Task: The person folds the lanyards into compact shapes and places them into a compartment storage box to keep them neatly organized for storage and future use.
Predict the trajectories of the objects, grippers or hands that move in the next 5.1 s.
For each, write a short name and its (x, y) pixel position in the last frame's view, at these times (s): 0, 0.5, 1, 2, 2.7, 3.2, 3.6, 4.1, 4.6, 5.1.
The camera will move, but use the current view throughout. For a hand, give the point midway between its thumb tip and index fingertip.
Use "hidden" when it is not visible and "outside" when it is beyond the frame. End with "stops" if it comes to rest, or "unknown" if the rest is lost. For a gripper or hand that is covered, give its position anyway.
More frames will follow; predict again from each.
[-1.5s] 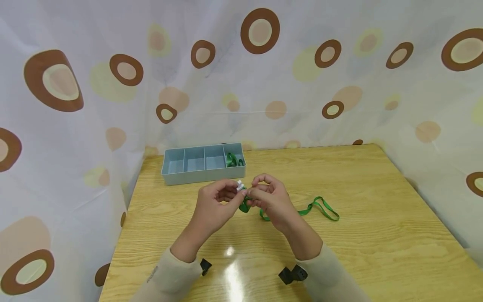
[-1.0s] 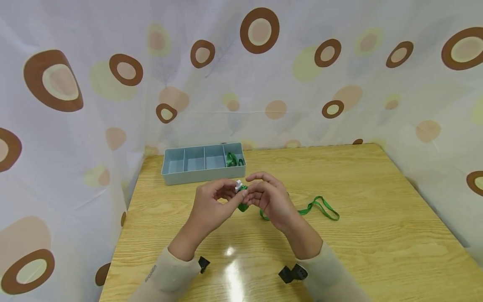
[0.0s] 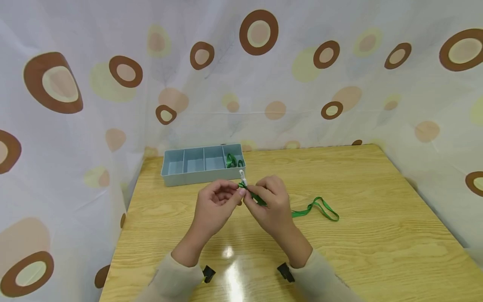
green lanyard with white clip: (251, 192) (244, 187) (239, 186) (235, 196) (242, 195) (243, 194) (241, 196) (237, 197) (235, 196) (241, 195)
left hand: (247, 188) (248, 183) (239, 174) (238, 179) (248, 185) (252, 188) (249, 188) (246, 188) (227, 186) (182, 174)
right hand: (251, 188) (246, 190) (249, 193) (243, 210) (253, 193) (256, 198) (250, 191) (243, 193) (242, 193) (249, 192)

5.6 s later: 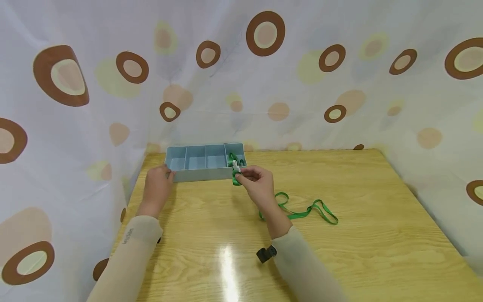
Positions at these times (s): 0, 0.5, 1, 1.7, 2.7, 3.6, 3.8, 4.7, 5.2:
green lanyard with white clip: (236, 175) (219, 151) (214, 162) stops
green lanyard with white clip: (305, 212) (305, 212) (305, 212) (291, 213) (250, 223) (256, 189) (254, 186) (241, 189) (243, 186)
left hand: (183, 172) (183, 172) (182, 172) (194, 175) (258, 204) (216, 171) (205, 169) (183, 170) (185, 172)
right hand: (244, 173) (226, 156) (225, 158) (279, 198) (257, 206) (284, 199) (295, 197) (319, 207) (324, 198)

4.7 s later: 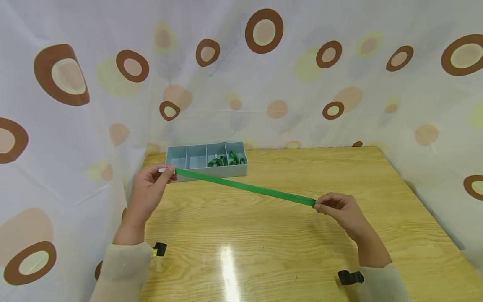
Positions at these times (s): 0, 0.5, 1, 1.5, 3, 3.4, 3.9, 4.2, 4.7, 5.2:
green lanyard with white clip: (241, 186) (244, 184) (247, 213) (240, 207) (243, 197) (240, 185) (240, 183) (241, 182) (246, 197) (247, 200)
left hand: (184, 168) (186, 170) (220, 178) (253, 189) (248, 181) (231, 170) (222, 169) (221, 171) (248, 188) (256, 197)
right hand: (319, 204) (324, 196) (297, 189) (257, 186) (247, 195) (255, 204) (275, 194) (281, 191) (260, 197) (253, 197)

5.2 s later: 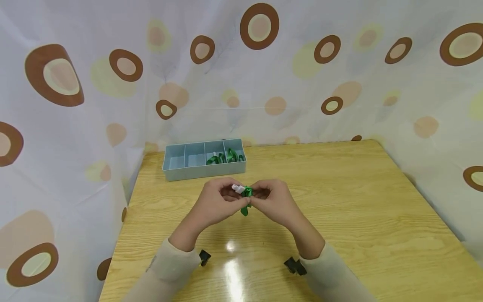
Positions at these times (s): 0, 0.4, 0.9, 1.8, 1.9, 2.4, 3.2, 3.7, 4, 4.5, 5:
green lanyard with white clip: (245, 198) (243, 199) (247, 196) (242, 190) (242, 192) (240, 194) (229, 200) (194, 156) (198, 157) stops
left hand: (254, 195) (253, 189) (248, 190) (240, 185) (242, 186) (250, 194) (235, 193) (203, 154) (205, 156) (210, 156) (196, 165)
right hand: (252, 194) (250, 193) (246, 193) (259, 194) (255, 195) (245, 197) (242, 193) (245, 174) (248, 165) stops

